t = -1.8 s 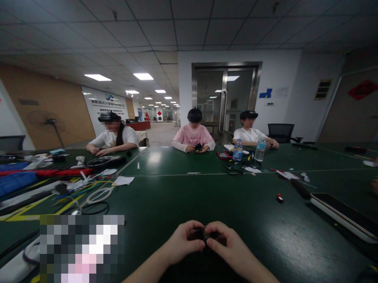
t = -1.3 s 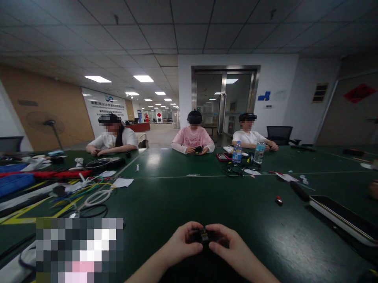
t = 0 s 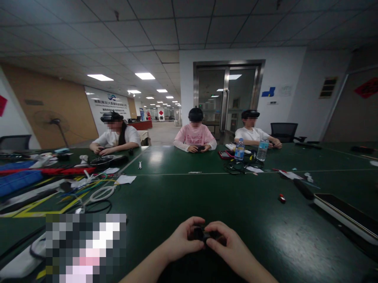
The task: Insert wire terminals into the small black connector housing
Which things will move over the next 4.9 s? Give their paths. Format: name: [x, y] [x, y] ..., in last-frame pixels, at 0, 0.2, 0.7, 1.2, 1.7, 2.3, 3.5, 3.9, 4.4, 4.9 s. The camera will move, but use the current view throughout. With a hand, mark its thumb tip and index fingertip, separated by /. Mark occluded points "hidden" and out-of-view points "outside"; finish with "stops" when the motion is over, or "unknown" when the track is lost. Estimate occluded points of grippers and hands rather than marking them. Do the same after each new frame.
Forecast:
small wire terminal piece: hidden hidden hidden hidden [213, 221] [232, 212] [217, 219] [209, 228] [206, 233] hidden
right hand: [208, 241]/[203, 233] [208, 240]/[203, 231] [207, 240]/[203, 234] [208, 240]/[202, 232] [214, 225]/[211, 218] [234, 211]/[229, 205] [217, 223]/[215, 213] [209, 234]/[205, 226] [209, 244]/[202, 231] [210, 240]/[203, 235]

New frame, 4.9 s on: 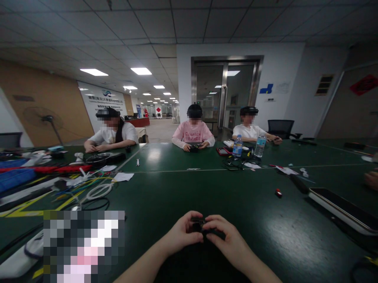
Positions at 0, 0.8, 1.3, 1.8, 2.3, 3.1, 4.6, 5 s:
left hand: [204, 239]/[203, 219] [205, 235]/[207, 227] [204, 236]/[205, 228] [205, 235]/[204, 225] [204, 235]/[205, 227] [203, 237]/[204, 221] stops
right hand: [209, 235]/[202, 230] [210, 235]/[205, 220] [210, 235]/[204, 229] [210, 233]/[204, 224] [210, 234]/[203, 224] [211, 234]/[204, 224] [209, 234]/[204, 221] [208, 237]/[204, 226]

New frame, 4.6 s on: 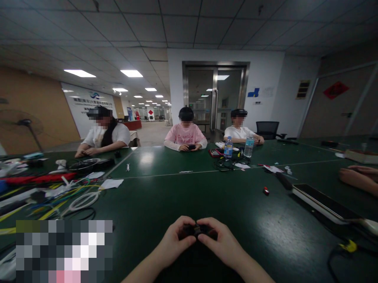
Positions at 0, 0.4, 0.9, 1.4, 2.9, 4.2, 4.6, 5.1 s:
left hand: [196, 240]/[196, 227] [195, 241]/[196, 225] [196, 247]/[194, 216] [196, 245]/[196, 225] stops

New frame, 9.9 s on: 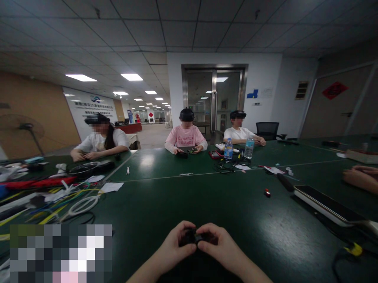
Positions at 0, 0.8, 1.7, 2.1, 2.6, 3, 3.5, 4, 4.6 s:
small wire terminal piece: [198, 237] [198, 236] [198, 237] [198, 237] [198, 237] [199, 236] [199, 236] [199, 236] [215, 212]
right hand: [199, 246]/[195, 236] [198, 244]/[194, 232] [199, 245]/[195, 234] [199, 245]/[195, 235] [199, 244]/[196, 233] [199, 245]/[196, 235] [200, 242]/[197, 235] [200, 243]/[197, 236] [215, 214]/[214, 208]

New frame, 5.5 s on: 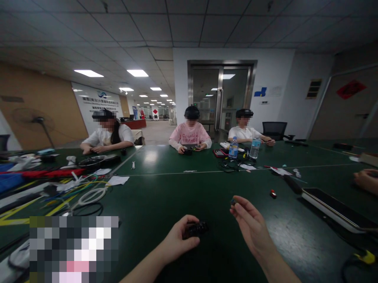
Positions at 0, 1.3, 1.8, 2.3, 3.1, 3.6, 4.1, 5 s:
small wire terminal piece: [233, 202] [204, 227] [203, 233] [202, 233] [202, 233] [202, 234] [202, 228] [201, 228]
right hand: [235, 204]/[234, 197] [204, 231]/[201, 225] [203, 238]/[200, 229] [204, 242]/[199, 230] [203, 240]/[200, 229] [203, 240]/[199, 229] [204, 238]/[201, 222] [205, 238]/[201, 227]

